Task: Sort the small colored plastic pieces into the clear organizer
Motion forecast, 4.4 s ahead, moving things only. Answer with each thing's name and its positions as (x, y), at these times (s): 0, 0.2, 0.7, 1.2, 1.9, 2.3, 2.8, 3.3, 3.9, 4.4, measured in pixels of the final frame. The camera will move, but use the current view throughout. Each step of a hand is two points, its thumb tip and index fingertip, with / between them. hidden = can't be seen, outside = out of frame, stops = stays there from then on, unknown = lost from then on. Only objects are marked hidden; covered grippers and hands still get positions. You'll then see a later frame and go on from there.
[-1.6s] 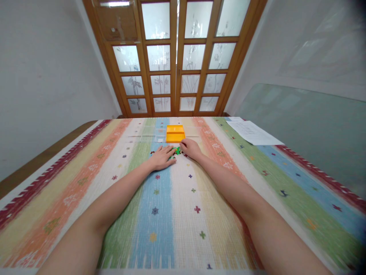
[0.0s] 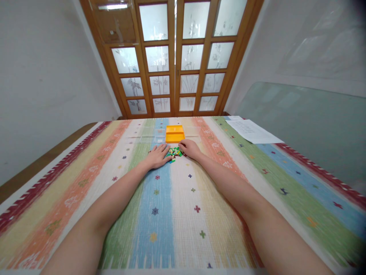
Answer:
left hand: (172, 158)/(171, 147) (170, 156)/(169, 146) (169, 157)/(168, 147) (174, 158)/(172, 148) (178, 163)/(176, 151) (176, 159)/(173, 149) (172, 156)/(173, 149) (176, 159)/(179, 157) (171, 155)/(172, 156) (170, 153)/(172, 154)

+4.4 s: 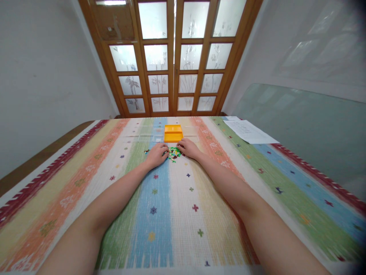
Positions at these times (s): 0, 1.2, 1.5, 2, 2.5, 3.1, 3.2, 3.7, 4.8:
pile of small colored plastic pieces: (173, 154) (172, 151) (172, 152) (169, 152) (167, 152) stops
left hand: (169, 153)/(170, 153) (175, 162)/(178, 152) (170, 156)/(173, 147) (168, 160)/(170, 146) (165, 156)/(165, 146) (164, 156)/(164, 146) (163, 157)/(164, 146) (159, 157)/(159, 146) (151, 155)/(151, 147)
right hand: (178, 147)/(177, 148) (183, 142)/(181, 144) (182, 143)/(180, 144) (173, 158)/(169, 145) (171, 159)/(167, 148) (169, 158)/(168, 147) (168, 158)/(167, 147) (175, 158)/(172, 146) (181, 154)/(180, 148)

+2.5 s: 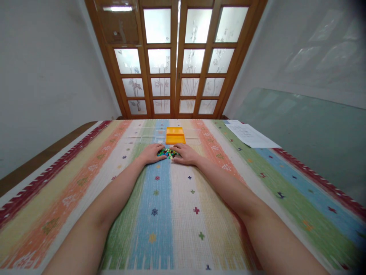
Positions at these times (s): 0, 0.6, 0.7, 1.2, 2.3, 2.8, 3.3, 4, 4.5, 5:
pile of small colored plastic pieces: (169, 154) (170, 151) (169, 150) (170, 152) (166, 148) stops
left hand: (167, 158)/(166, 148) (166, 157)/(166, 148) (164, 159)/(165, 148) (160, 158)/(161, 148) (152, 156)/(153, 148) (165, 159)/(166, 145) (166, 157)/(166, 147) (159, 150)/(161, 147) (159, 153)/(159, 153) (161, 154)/(160, 154)
right hand: (172, 161)/(169, 150) (170, 160)/(169, 149) (169, 159)/(169, 148) (176, 160)/(174, 148) (182, 156)/(182, 150) (171, 158)/(172, 147) (168, 156)/(173, 149) (183, 152)/(181, 149) stops

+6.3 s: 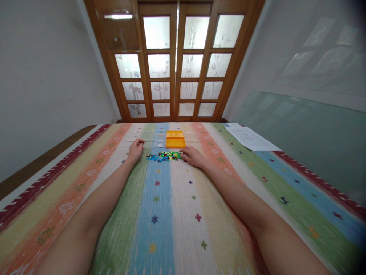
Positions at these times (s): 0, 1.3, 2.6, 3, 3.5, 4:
small green plastic piece: (143, 143) (135, 141) stops
left hand: (143, 144)/(145, 143) (136, 143)/(136, 139) (151, 155)/(153, 156) (151, 154)/(153, 154) stops
right hand: (181, 156)/(180, 153) (170, 160)/(169, 157) (191, 139)/(189, 139) (194, 140)/(192, 140) (190, 141)/(187, 140) (185, 144)/(181, 144)

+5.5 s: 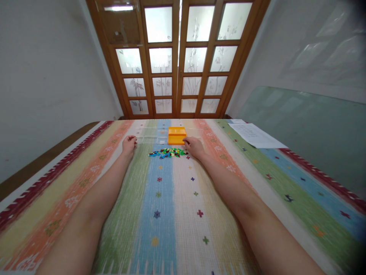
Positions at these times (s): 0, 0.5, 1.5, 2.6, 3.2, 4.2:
pile of small colored plastic pieces: (169, 153) (169, 153) (169, 153) (169, 153) (179, 152) (171, 153)
left hand: (137, 139)/(135, 138) (138, 138)/(137, 136) (160, 151)/(162, 151) (165, 155)/(169, 152) (170, 157)/(173, 152) (171, 159)/(172, 160)
right hand: (185, 142)/(183, 142) (170, 153)/(168, 153) (167, 157)/(166, 157) (195, 137)/(193, 135) (193, 138)/(190, 137) (184, 142)/(182, 142)

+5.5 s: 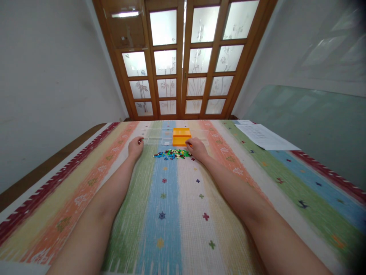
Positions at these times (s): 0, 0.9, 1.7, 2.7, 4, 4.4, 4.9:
small dark red plastic piece: hidden (157, 155) (157, 154) (157, 141) stops
small blue plastic piece: hidden hidden hidden hidden (165, 150) (170, 139) (184, 138)
left hand: (142, 142)/(144, 139) (156, 156)/(156, 155) (156, 155)/(157, 155) (153, 143)/(154, 142) (150, 146)/(151, 142) (150, 147)/(151, 144) (151, 147)/(152, 144)
right hand: (188, 145)/(186, 145) (185, 147)/(183, 147) (184, 147)/(182, 147) (176, 150)/(174, 150) (165, 151)/(165, 151) (168, 139)/(168, 139) (185, 139)/(183, 140)

